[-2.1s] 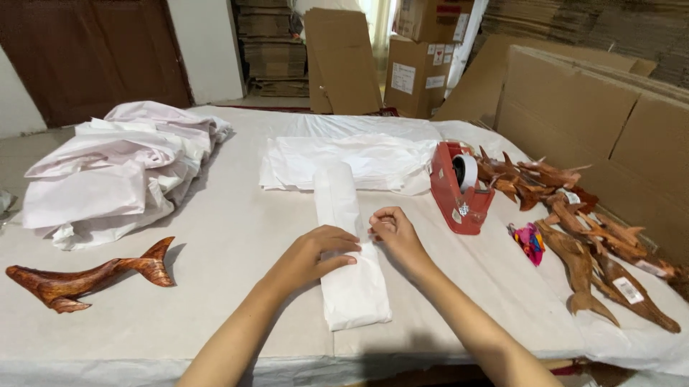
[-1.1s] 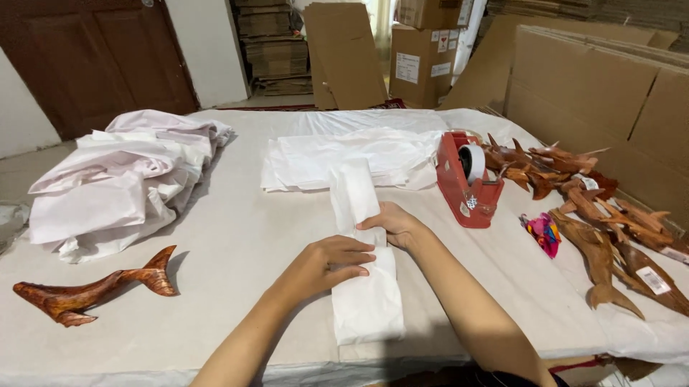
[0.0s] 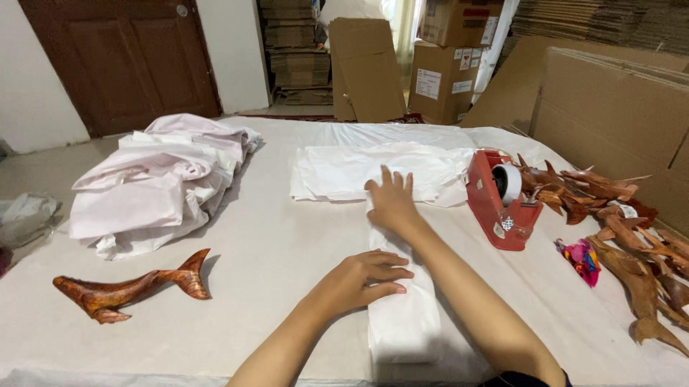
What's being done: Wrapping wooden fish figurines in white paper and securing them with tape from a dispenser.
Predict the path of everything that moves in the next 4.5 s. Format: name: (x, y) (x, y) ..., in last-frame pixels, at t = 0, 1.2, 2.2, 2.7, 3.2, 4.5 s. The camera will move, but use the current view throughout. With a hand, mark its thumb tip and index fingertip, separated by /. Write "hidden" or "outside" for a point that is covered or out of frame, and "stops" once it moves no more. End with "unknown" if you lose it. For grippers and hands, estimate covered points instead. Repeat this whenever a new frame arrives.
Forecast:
white paper-wrapped package: (401, 277) (401, 276) (403, 267) (401, 270) (405, 300) (408, 301)
left hand: (404, 290)/(412, 276) (407, 290)/(415, 275) (412, 296)/(417, 268) (411, 295)/(393, 252) (414, 296)/(397, 258) (408, 304)/(409, 290)
right hand: (371, 214)/(367, 187) (395, 209)/(418, 213) (395, 242)/(396, 225) (398, 235)/(396, 222) (418, 268)/(399, 243) (403, 313)/(417, 298)

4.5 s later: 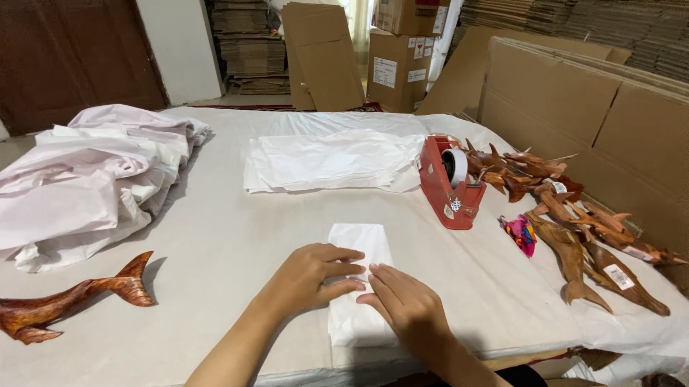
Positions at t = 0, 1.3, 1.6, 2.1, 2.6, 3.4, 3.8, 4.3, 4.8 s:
piece of clear tape: hidden hidden hidden hidden hidden (467, 187) (466, 188) (451, 210) (409, 233)
left hand: (361, 287)/(363, 273) (365, 299)/(364, 277) (365, 300)/(363, 279) (370, 299)/(363, 275) (369, 300)/(363, 275) (368, 300)/(363, 275) (368, 299)/(363, 274) (368, 302)/(363, 275) (369, 309)/(362, 279)
right hand: (358, 296)/(370, 280) (467, 171)/(467, 174) (471, 177)/(469, 183) (487, 181)/(471, 200) (479, 176)/(461, 196) (473, 185)/(462, 196) (472, 186)/(462, 195) (463, 200)/(457, 208) (416, 230)/(406, 229)

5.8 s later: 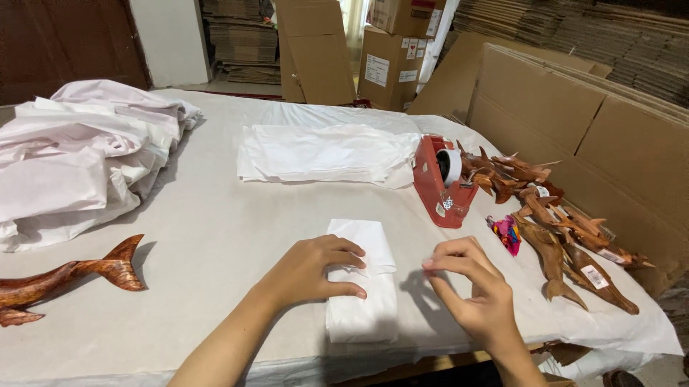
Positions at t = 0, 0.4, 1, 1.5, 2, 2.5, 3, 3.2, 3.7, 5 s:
white paper-wrapped package: (361, 279) (363, 279) (361, 280) (358, 280) (358, 281) (359, 281) (361, 280) (361, 281) (356, 279) (361, 147)
piece of clear tape: (426, 267) (432, 272) (391, 278) (379, 265) (377, 278) (381, 261) (376, 270) (375, 272) hidden hidden
left hand: (365, 297)/(362, 274) (365, 296)/(362, 273) (366, 297)/(365, 270) (366, 299)/(361, 270) (367, 299)/(364, 269) (371, 300)/(372, 251) (372, 298)/(372, 268) (372, 297)/(372, 270) (365, 295)/(367, 272) (300, 192)/(302, 177)
right hand: (427, 275)/(425, 264) (426, 278)/(443, 268) (402, 284)/(388, 278) (382, 256)/(382, 253) (380, 275)/(399, 272) (386, 262)/(401, 254) (381, 272)/(394, 263) (381, 274)/(396, 264) (374, 327)/(371, 269) (429, 134)/(404, 151)

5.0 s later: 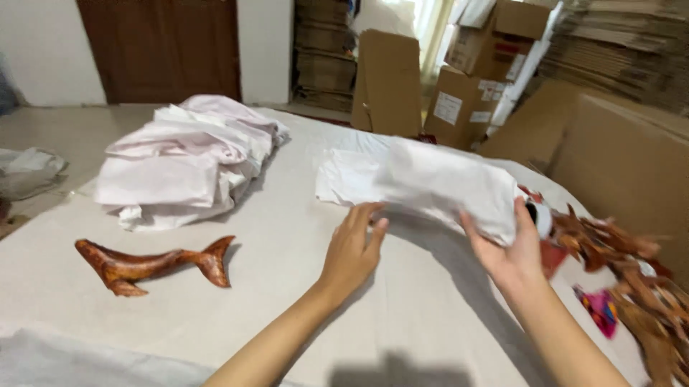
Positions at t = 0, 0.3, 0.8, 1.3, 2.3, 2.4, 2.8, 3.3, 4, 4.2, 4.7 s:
white paper-wrapped package: (450, 188) (340, 113) (203, 100) (207, 104) stops
stack of white paper sheets: (355, 177) (355, 177) (355, 177) (355, 177) (400, 164) (401, 164) (398, 163) (389, 145) (392, 161) (385, 157) (386, 153)
left hand: (383, 222)/(384, 208) (347, 233)/(343, 224) (331, 242)/(321, 241) (333, 246)/(324, 246) (324, 240)/(321, 245) (324, 240)/(321, 245) (323, 241)/(321, 246) (323, 242)/(321, 247) (326, 244)/(324, 248) (326, 245)/(328, 239) (327, 250)/(327, 244)
right hand: (525, 185)/(489, 198) (378, 115)/(373, 133) (249, 95)/(252, 111) (229, 112)/(233, 111) (379, 198)/(382, 201) (381, 197)/(383, 196) (371, 175)/(378, 183) (398, 114)/(395, 109) (370, 174)/(366, 182) (359, 169)/(360, 161) (350, 218)/(348, 191)

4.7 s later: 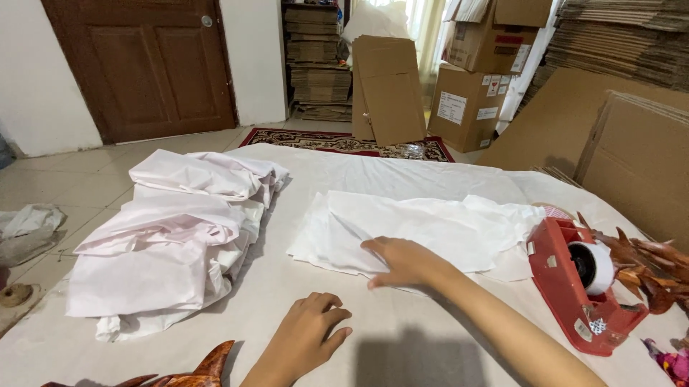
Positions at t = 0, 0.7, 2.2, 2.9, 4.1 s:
stack of white paper sheets: (415, 234) (400, 207) (399, 203) (409, 221) (401, 214)
left hand: (348, 330)/(347, 318) (346, 329)/(347, 317) (343, 325)/(337, 301) stops
right hand: (371, 282)/(364, 247) (400, 169)/(406, 180) (415, 169)/(421, 164) (507, 224)/(508, 221) (389, 233)/(386, 230)

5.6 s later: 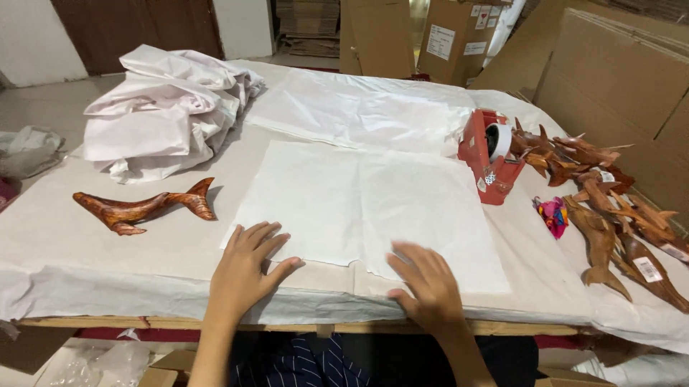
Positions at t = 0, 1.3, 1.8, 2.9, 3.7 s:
glossy wooden whale figurine: (145, 209) (326, 324) (384, 170) (370, 192) (369, 194)
left hand: (298, 262)/(288, 240) (339, 353)/(355, 309) (346, 181)/(339, 141) (341, 201)/(340, 187) (340, 196)/(341, 184)
right hand: (387, 293)/(386, 259) (373, 375)/(374, 365) (419, 168)/(419, 172) (410, 193)/(414, 192) (409, 196)/(408, 195)

